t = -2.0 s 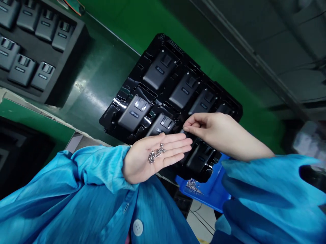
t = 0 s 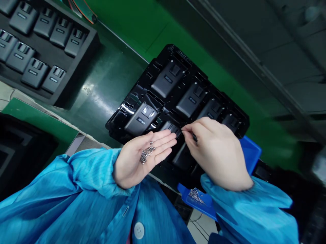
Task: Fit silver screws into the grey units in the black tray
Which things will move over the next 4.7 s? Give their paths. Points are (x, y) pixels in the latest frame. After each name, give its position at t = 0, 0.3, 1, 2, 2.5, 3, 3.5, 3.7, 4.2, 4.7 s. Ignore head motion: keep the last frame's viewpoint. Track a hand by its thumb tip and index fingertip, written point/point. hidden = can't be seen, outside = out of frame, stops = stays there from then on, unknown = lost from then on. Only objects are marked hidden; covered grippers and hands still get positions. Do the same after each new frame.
handful of silver screws: (147, 153) (147, 153) (152, 157) (147, 156) (147, 156) (148, 154) (146, 156) (130, 150) (122, 145) (125, 145)
single silver screw: hidden hidden (157, 145) (169, 120) (168, 122) hidden hidden hidden hidden hidden
single silver screw: hidden hidden hidden hidden hidden hidden (150, 143) (165, 117) (158, 115) hidden
left hand: (154, 131)/(170, 132) (154, 131)/(171, 132) (156, 133)/(182, 131) (153, 136)/(168, 133) (152, 134)/(169, 132) (147, 128)/(179, 128) (144, 128)/(175, 128) (126, 121)/(154, 123) (116, 117)/(144, 118) (117, 117)/(145, 117)
right hand: (184, 130)/(186, 132) (184, 129)/(184, 130) (160, 146)/(161, 146) (173, 119)/(176, 123) (172, 118)/(172, 120) (162, 145)/(164, 148) (161, 142)/(163, 149) (168, 116)/(170, 119) (163, 112)/(165, 119) (164, 126)/(160, 111)

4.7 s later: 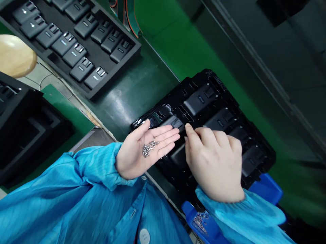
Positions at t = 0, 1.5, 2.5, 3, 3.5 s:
handful of silver screws: (149, 148) hidden (154, 150) (156, 157) hidden
single silver screw: hidden hidden (178, 143) (188, 128) (174, 115)
left hand: (148, 121)/(174, 127) (175, 139)/(185, 145) (175, 142)/(165, 143) (174, 142)/(182, 147) (166, 138)/(162, 156)
right hand: (190, 139)/(189, 124) (182, 137)/(181, 142) (185, 141)/(184, 149) (195, 127)/(194, 131) (178, 114)/(180, 119)

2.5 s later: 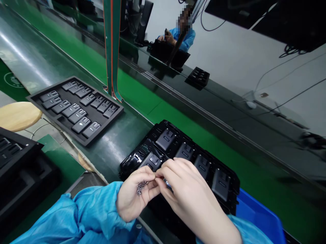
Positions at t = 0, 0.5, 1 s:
handful of silver screws: (141, 186) (144, 194) hidden
single silver screw: (155, 177) (161, 164) (154, 154)
left hand: (155, 177)/(149, 178) (156, 177)/(162, 180) (146, 173)/(147, 191)
right hand: (159, 175)/(161, 181) (164, 163)/(165, 166) (156, 152)/(159, 156)

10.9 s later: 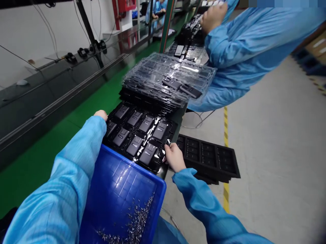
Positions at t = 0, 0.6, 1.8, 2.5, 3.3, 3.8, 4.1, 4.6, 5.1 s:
right hand: (165, 145)/(166, 149) (166, 145)/(165, 149) (193, 188)/(184, 182) outside unknown

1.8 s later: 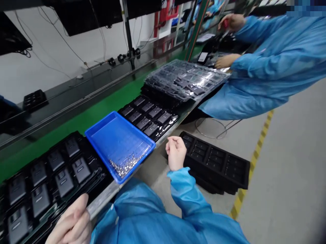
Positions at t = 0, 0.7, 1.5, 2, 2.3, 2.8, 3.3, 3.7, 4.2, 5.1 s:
handful of silver screws: hidden hidden (50, 204) (63, 193) (65, 188) (70, 187) (73, 193) (75, 193) (74, 194) (64, 195)
single silver screw: hidden hidden (54, 194) (66, 182) (66, 181) (67, 178) (88, 156) (88, 157) (96, 156) hidden
left hand: (78, 208)/(80, 211) (33, 227)/(24, 217) (53, 185)/(54, 174) (58, 176)/(68, 163) (62, 172)/(68, 161) (71, 172)/(73, 162) (74, 175)/(84, 165) (74, 176)/(85, 167) (73, 176)/(83, 166) (61, 180)/(67, 168)
right hand: (171, 134)/(169, 137) (106, 167)/(109, 166) (54, 188)/(50, 189) (63, 182)/(69, 179) (71, 175)/(72, 174) (67, 175)/(70, 176) (87, 156)/(91, 154) (90, 153)/(91, 155) (96, 153)/(96, 155) (69, 178)/(71, 177)

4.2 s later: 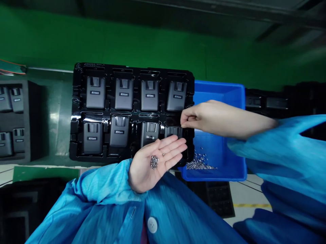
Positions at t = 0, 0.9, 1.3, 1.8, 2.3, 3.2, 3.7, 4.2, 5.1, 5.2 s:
handful of silver screws: (154, 161) (148, 159) (149, 158) (149, 158) (151, 165) (143, 161) (146, 162) stops
left hand: (159, 138)/(177, 137) (146, 132)/(166, 125) (146, 132)/(163, 125) (147, 133)/(164, 127) (152, 141)/(170, 139) (141, 133)/(162, 131) (142, 136)/(166, 131) (143, 136)/(166, 131) stops
right hand: (187, 124)/(186, 127) (168, 146)/(165, 143) (164, 143)/(162, 137) (168, 147)/(164, 144) (173, 124)/(178, 125) (157, 151)/(158, 149) (151, 157)/(153, 157) (147, 159)/(144, 156) (146, 160)/(147, 160) (147, 160)/(148, 161)

